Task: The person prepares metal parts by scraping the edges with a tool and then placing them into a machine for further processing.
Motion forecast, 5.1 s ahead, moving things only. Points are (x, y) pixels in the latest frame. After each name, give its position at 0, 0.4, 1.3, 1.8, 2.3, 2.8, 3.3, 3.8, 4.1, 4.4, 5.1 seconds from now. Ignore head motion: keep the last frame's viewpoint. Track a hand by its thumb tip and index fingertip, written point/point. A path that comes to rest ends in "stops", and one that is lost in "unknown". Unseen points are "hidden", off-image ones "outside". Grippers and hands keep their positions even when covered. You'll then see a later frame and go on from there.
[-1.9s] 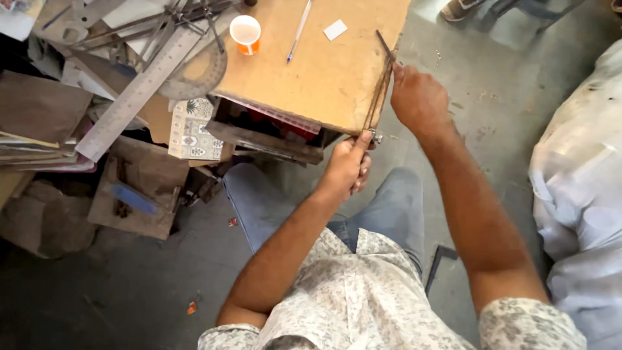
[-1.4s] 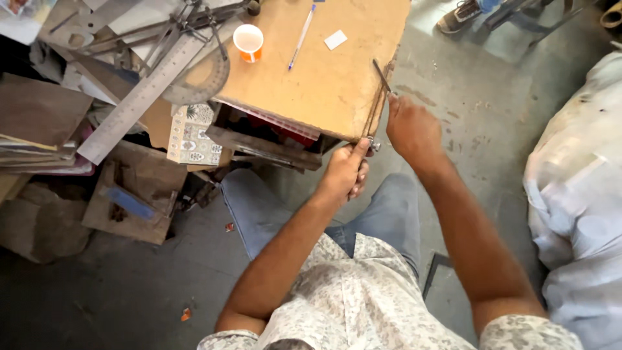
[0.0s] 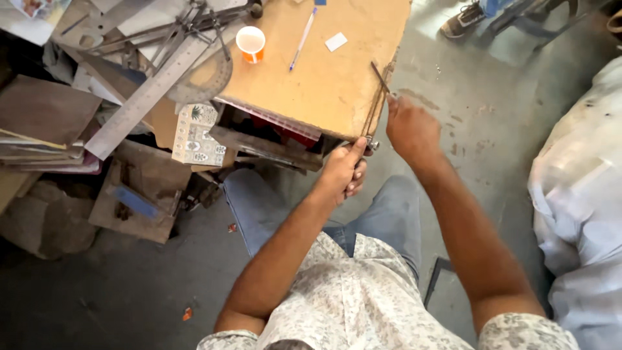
small hand file with dark handle: (387, 90) (405, 81) (389, 81) (386, 85) (390, 76) (387, 84) (388, 87) (389, 82) (386, 79) (388, 93) (390, 71)
left hand: (361, 138)/(370, 156) (365, 139)/(371, 156) (370, 145)/(372, 156) (368, 144)/(364, 157) (367, 146)/(365, 158) (370, 148)/(368, 153) (371, 145)/(368, 153) (362, 142)/(373, 159) (361, 138)/(374, 157) (361, 138)/(374, 157) (369, 149)/(367, 154)
right hand: (391, 99)/(399, 110) (406, 86)/(405, 96) (394, 87)/(398, 99) (389, 94)/(396, 102) (394, 83)/(401, 97) (391, 92)/(399, 103) (392, 98)/(400, 103) (394, 87)/(400, 100) (390, 88)/(398, 96) (390, 102)/(400, 114) (393, 79)/(400, 93)

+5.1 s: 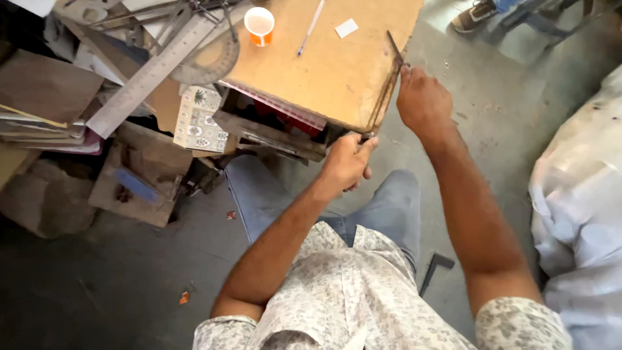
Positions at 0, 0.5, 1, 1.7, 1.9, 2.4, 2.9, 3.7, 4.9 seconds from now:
small hand file with dark handle: (401, 62) (400, 88) (438, 72) (464, 110) (488, 106) (453, 125) (423, 143) (479, 116) (488, 117)
metal part with long thin wire: (370, 135) (372, 133) (371, 157) (385, 197) (384, 201) (379, 191) (380, 182) (386, 190) (384, 197)
left hand: (376, 141)/(373, 146) (377, 137)/(374, 147) (372, 162)/(375, 169) (375, 196)/(385, 201) (373, 195)/(386, 210) (371, 182)/(391, 196) (371, 174)/(388, 192) (375, 180)/(390, 201) (379, 179)/(386, 204)
right hand: (404, 71)/(410, 86) (400, 99)/(408, 110) (418, 84)/(415, 88) (430, 133)/(442, 116) (447, 130)/(461, 111) (416, 150)/(428, 129) (391, 170)/(408, 136) (435, 137)/(463, 105) (445, 139)/(460, 118)

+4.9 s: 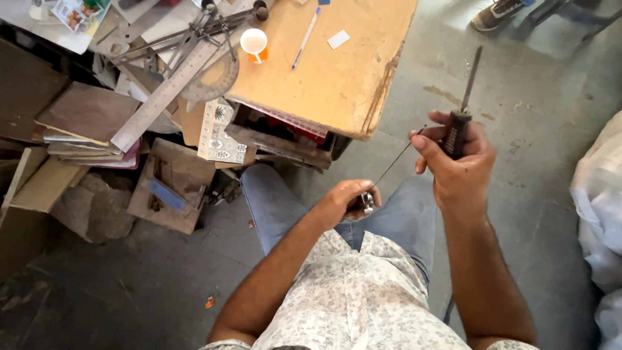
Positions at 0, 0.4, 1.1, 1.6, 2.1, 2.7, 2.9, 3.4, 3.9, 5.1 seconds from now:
small hand file with dark handle: (462, 113) (420, 152) (395, 162) (375, 148) (361, 133) (374, 140) (379, 151) (373, 156) (361, 138) (364, 135)
metal part with long thin wire: (368, 197) (358, 202) (349, 143) (354, 136) stops
left hand: (366, 180)/(376, 205) (364, 185)/(372, 200) (351, 139)/(352, 148) (352, 133)/(350, 141) stops
right hand: (421, 137)/(436, 116) (395, 172)/(404, 153) (396, 170)/(389, 165) (381, 169)/(378, 147) (369, 155)/(364, 135) (380, 157)/(376, 136) (385, 163)/(383, 146) (375, 163)/(381, 170) (364, 147)/(371, 154) (368, 143)/(373, 150)

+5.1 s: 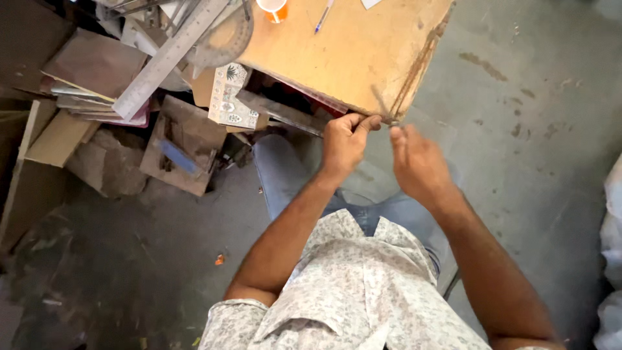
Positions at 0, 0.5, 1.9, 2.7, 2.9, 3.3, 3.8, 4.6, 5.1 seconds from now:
small hand file with dark handle: (392, 121) (394, 135) (449, 165) (418, 164) (409, 159) (406, 152) (400, 144) (390, 128) (394, 125)
metal part with long thin wire: (377, 122) (377, 122) (363, 175) (378, 123) stops
left hand: (377, 116)/(376, 121) (377, 117)/(376, 123) (356, 162)/(361, 173) (377, 119)/(379, 131) (380, 119)/(379, 132) (378, 118)/(377, 127) stops
right hand: (396, 131)/(400, 138) (392, 144)/(400, 149) (453, 172)/(437, 186) (422, 173)/(416, 183) (410, 167)/(407, 174) (408, 159)/(407, 168) (399, 152)/(409, 163) (389, 137)/(397, 147) (399, 135)/(398, 150)

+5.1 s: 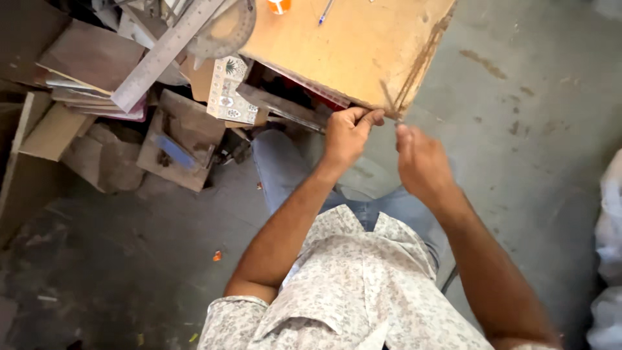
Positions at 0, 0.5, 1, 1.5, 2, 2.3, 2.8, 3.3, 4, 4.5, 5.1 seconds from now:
small hand file with dark handle: (398, 119) (393, 124) (398, 136) (395, 129) (444, 142) (396, 171) (400, 186) (405, 186) (418, 176) (405, 136) (398, 132)
metal part with long thin wire: (380, 117) (378, 115) (377, 117) (378, 116) (383, 134) (374, 185) (378, 188) (386, 193) (378, 121) (379, 116) (380, 113)
left hand: (381, 110)/(380, 117) (379, 111)/(378, 120) (380, 113)/(378, 122) (378, 111)/(378, 115) (384, 125)/(387, 135) (376, 116)/(395, 113) (383, 108)/(401, 108) (392, 115)/(412, 109) (376, 117)/(379, 123) (379, 112)/(376, 122) (380, 109)/(379, 117)
right hand: (402, 128)/(401, 143) (393, 133)/(401, 145) (397, 145)/(405, 153) (393, 138)/(400, 147) (427, 142)/(419, 159) (381, 176)/(365, 174) (368, 202)/(367, 191) (371, 204)/(376, 194) (395, 179)/(394, 180) (403, 164)/(407, 136) (402, 149)/(400, 127)

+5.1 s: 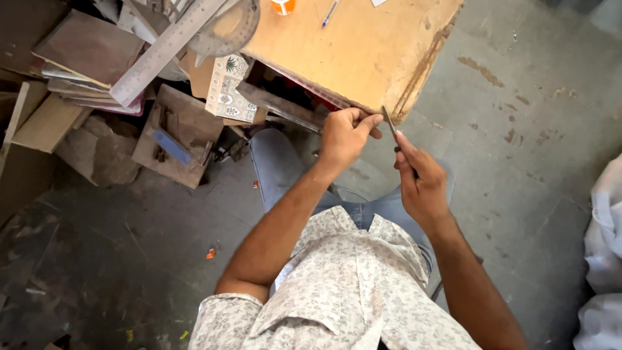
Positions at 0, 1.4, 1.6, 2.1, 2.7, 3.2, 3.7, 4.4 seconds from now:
small hand file with dark handle: (396, 139) (400, 112) (441, 142) (383, 188) (391, 192) (404, 190) (401, 193) (428, 188)
metal part with long thin wire: (378, 120) (378, 119) (379, 121) (365, 193) (370, 197) (398, 193) (393, 193) (411, 179)
left hand: (379, 115)/(377, 123) (380, 114)/(376, 123) (380, 116)/(377, 125) (377, 122)/(390, 112) (379, 123)/(394, 114) (399, 119)/(405, 118) (402, 125)/(412, 122) (416, 171)/(418, 151)
right hand: (399, 155)/(398, 134) (400, 132)/(395, 110) (443, 152)/(436, 140) (379, 198)/(366, 196) (365, 212)/(368, 203) (373, 204)/(384, 200) (370, 203)/(372, 200) (387, 190)/(399, 193)

